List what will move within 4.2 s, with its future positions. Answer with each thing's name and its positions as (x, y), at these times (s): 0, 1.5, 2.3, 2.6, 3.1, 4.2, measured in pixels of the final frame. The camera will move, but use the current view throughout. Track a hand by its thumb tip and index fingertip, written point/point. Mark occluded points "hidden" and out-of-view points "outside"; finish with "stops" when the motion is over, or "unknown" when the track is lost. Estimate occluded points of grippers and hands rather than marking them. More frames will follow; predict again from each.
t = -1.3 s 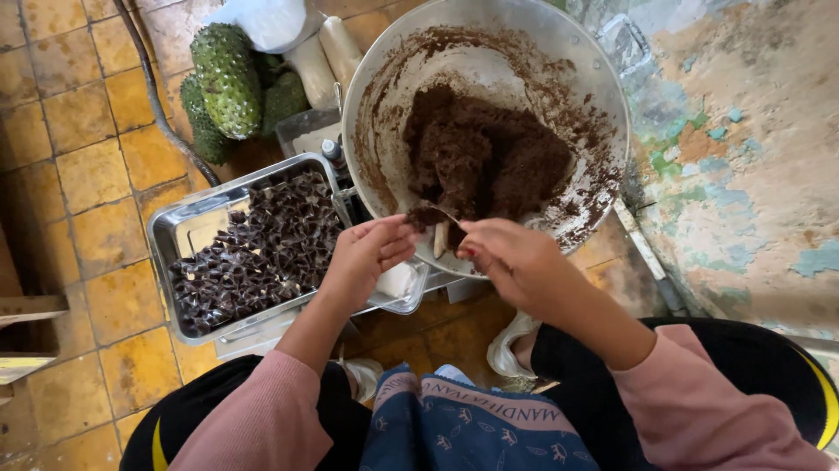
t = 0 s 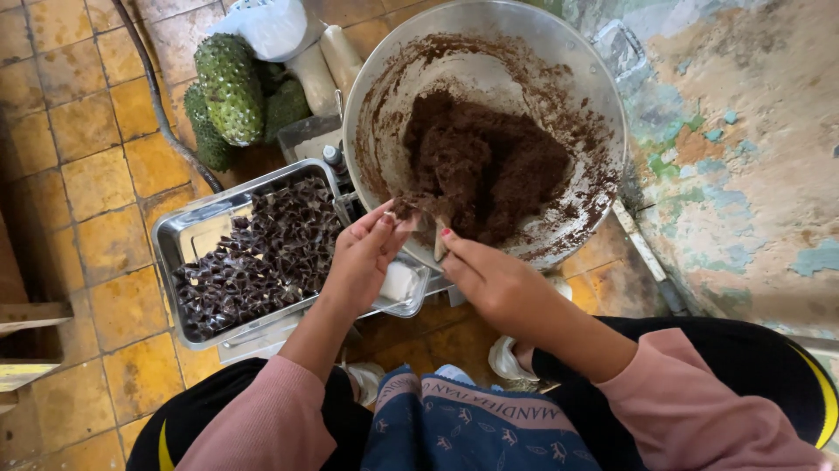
metal spoon: (437, 222) (426, 232) (449, 208) (490, 180) (473, 203) (450, 204)
clear plastic wrapper with brown paste: (408, 216) (396, 214) (405, 202) (406, 199) (408, 208) (407, 213)
right hand: (458, 280)/(448, 255) (446, 297)/(439, 273) (465, 261)/(452, 239) (521, 210)/(509, 191) (513, 213)/(494, 203) (488, 245)/(474, 238)

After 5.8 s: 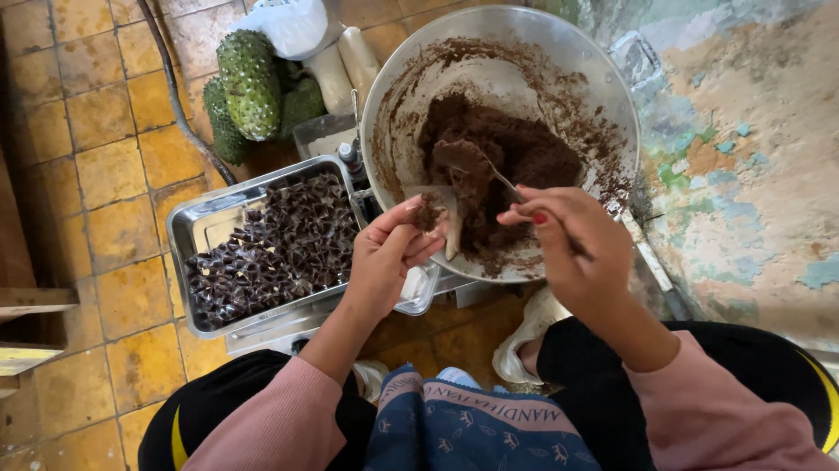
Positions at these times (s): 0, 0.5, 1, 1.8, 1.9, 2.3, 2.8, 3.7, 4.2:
metal spoon: (503, 181) (490, 203) (493, 212) (470, 237) (464, 239) (480, 221) (482, 225) (496, 227) (499, 225)
right hand: (537, 211)/(523, 203) (526, 239)/(513, 231) (537, 252)/(522, 244) (502, 278)/(487, 272) (492, 287)/(485, 270) (510, 266)/(498, 255) (516, 257)/(503, 249) (524, 248)/(508, 235) (535, 239)/(518, 228)

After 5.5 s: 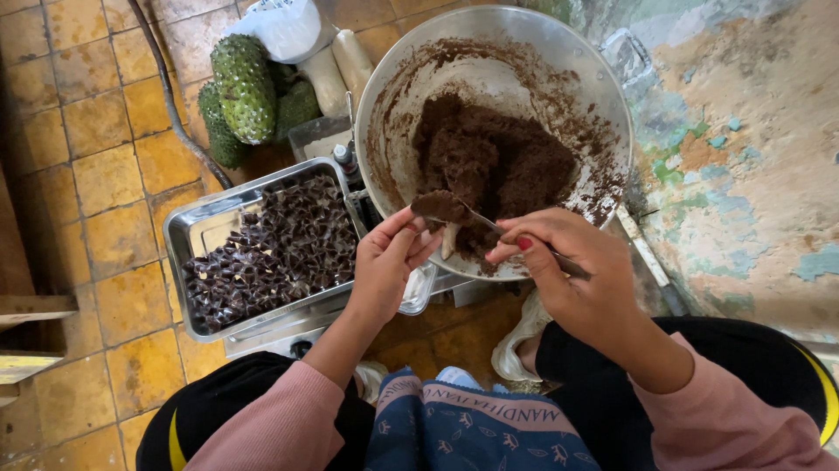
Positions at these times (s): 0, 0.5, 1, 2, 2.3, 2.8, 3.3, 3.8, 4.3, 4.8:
metal spoon: (490, 225) (495, 216) (496, 218) (518, 212) (514, 213) (503, 218) (529, 195) (479, 252) (470, 274) (470, 274)
clear plastic wrapper with brown paste: (431, 225) (438, 220) (437, 220) (433, 217) (433, 217) (433, 219) (435, 221) (435, 226) (451, 224) (485, 219)
left hand: (413, 226)/(424, 210) (414, 227)/(425, 208) (413, 227)/(424, 206) (410, 226)/(420, 204) (411, 224)/(421, 205) (411, 225)/(421, 205) (411, 227)/(422, 208) (413, 229)/(423, 208) (429, 227)/(439, 205) (456, 227)/(467, 202)
right hand: (520, 240)/(506, 230) (520, 238)/(508, 226) (526, 237)/(513, 228) (553, 230)/(540, 216) (542, 234)/(531, 218) (533, 238)/(522, 224) (560, 194)/(543, 197) (473, 283)/(467, 275) (523, 258)/(516, 245) (498, 254)/(498, 243)

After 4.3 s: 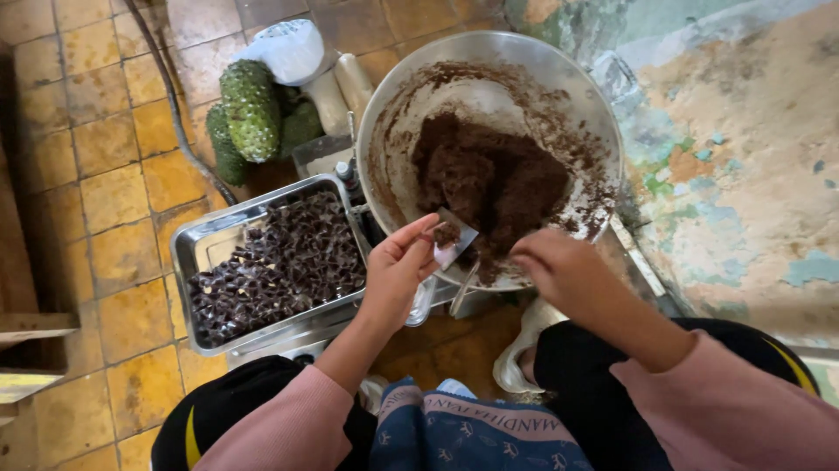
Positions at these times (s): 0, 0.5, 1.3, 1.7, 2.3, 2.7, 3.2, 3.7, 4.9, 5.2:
clear plastic wrapper with brown paste: (447, 235) (479, 229) (489, 228) (479, 242) (472, 237) (476, 249) (480, 261) (476, 259) (475, 270) (475, 268)
left hand: (427, 238)/(435, 217) (452, 238)/(462, 214) (466, 233)/(478, 212) (463, 245)/(478, 226) (451, 245)/(459, 229) (456, 253)/(466, 240) (460, 264)/(470, 250) (465, 273)/(475, 257) (463, 270)/(466, 261) (462, 269)/(465, 258)
right hand: (517, 267)/(510, 254) (491, 262)/(491, 251) (505, 245)/(508, 233) (493, 244)/(495, 232) (488, 261)/(492, 218) (495, 252)/(493, 238) (494, 254)/(491, 245) (484, 260)/(487, 250) (487, 273)/(480, 263) (489, 275)/(483, 262)

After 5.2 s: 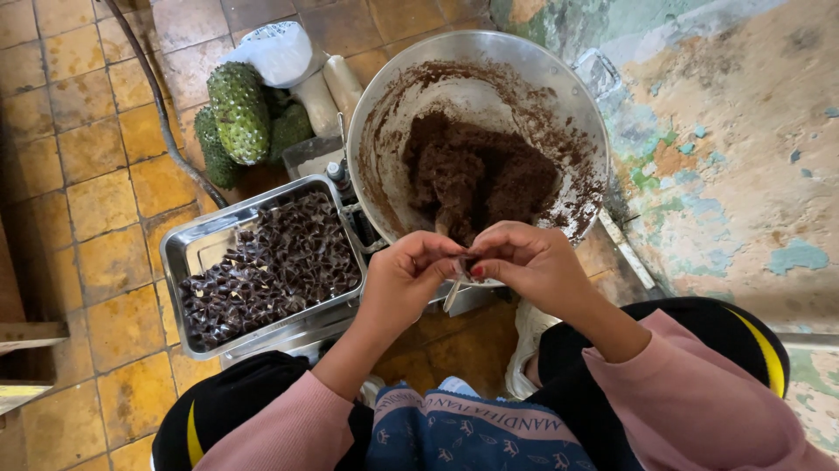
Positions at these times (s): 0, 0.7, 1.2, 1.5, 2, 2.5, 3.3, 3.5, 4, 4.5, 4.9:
clear plastic wrapper with brown paste: (467, 262) (464, 245) (465, 224) (469, 227) (472, 234) (464, 232) (452, 234) (451, 238) (444, 240) (423, 239) (397, 253)
left hand: (454, 263)/(457, 252) (452, 249)/(442, 240) (458, 241)/(460, 222) (454, 244)/(458, 230) (459, 246)/(456, 238) (453, 242)/(444, 239) (442, 244)/(438, 235) (439, 245)/(440, 234) (431, 245)/(437, 230) (409, 250)/(415, 237) (377, 253)/(391, 240)
right hand: (481, 268)/(474, 255) (480, 254)/(478, 245) (480, 248)/(480, 230) (485, 241)/(481, 210) (473, 249)/(472, 224) (471, 243)/(483, 230) (461, 248)/(463, 238) (460, 244)/(460, 237) (454, 244)/(454, 234) (429, 251)/(427, 239) (420, 245)/(408, 227)

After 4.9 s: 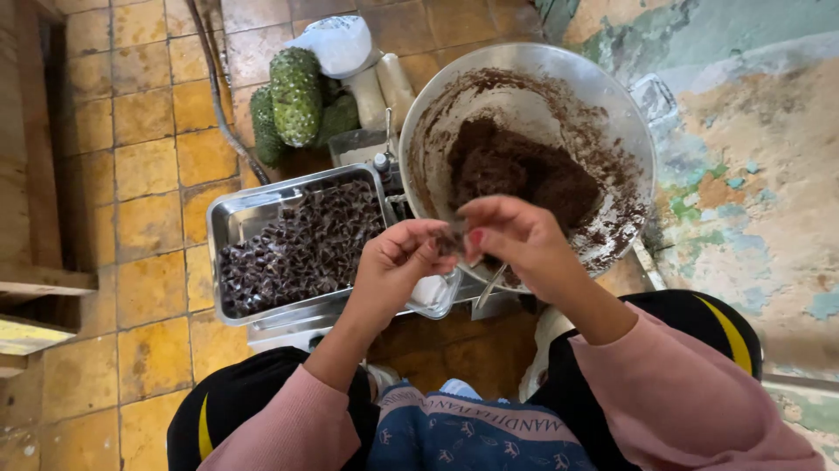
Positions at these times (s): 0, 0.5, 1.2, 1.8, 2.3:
clear plastic wrapper with brown paste: (452, 242) (395, 257) (362, 255) (351, 208) hidden
left hand: (433, 240)/(446, 229) (383, 274)/(380, 250) (335, 361)/(340, 342) (423, 408)/(417, 386) (455, 388)/(449, 379)
right hand: (479, 236)/(468, 217) (410, 262)/(404, 252) (374, 255)/(372, 248) (357, 203)/(351, 201) (350, 174)/(337, 169)

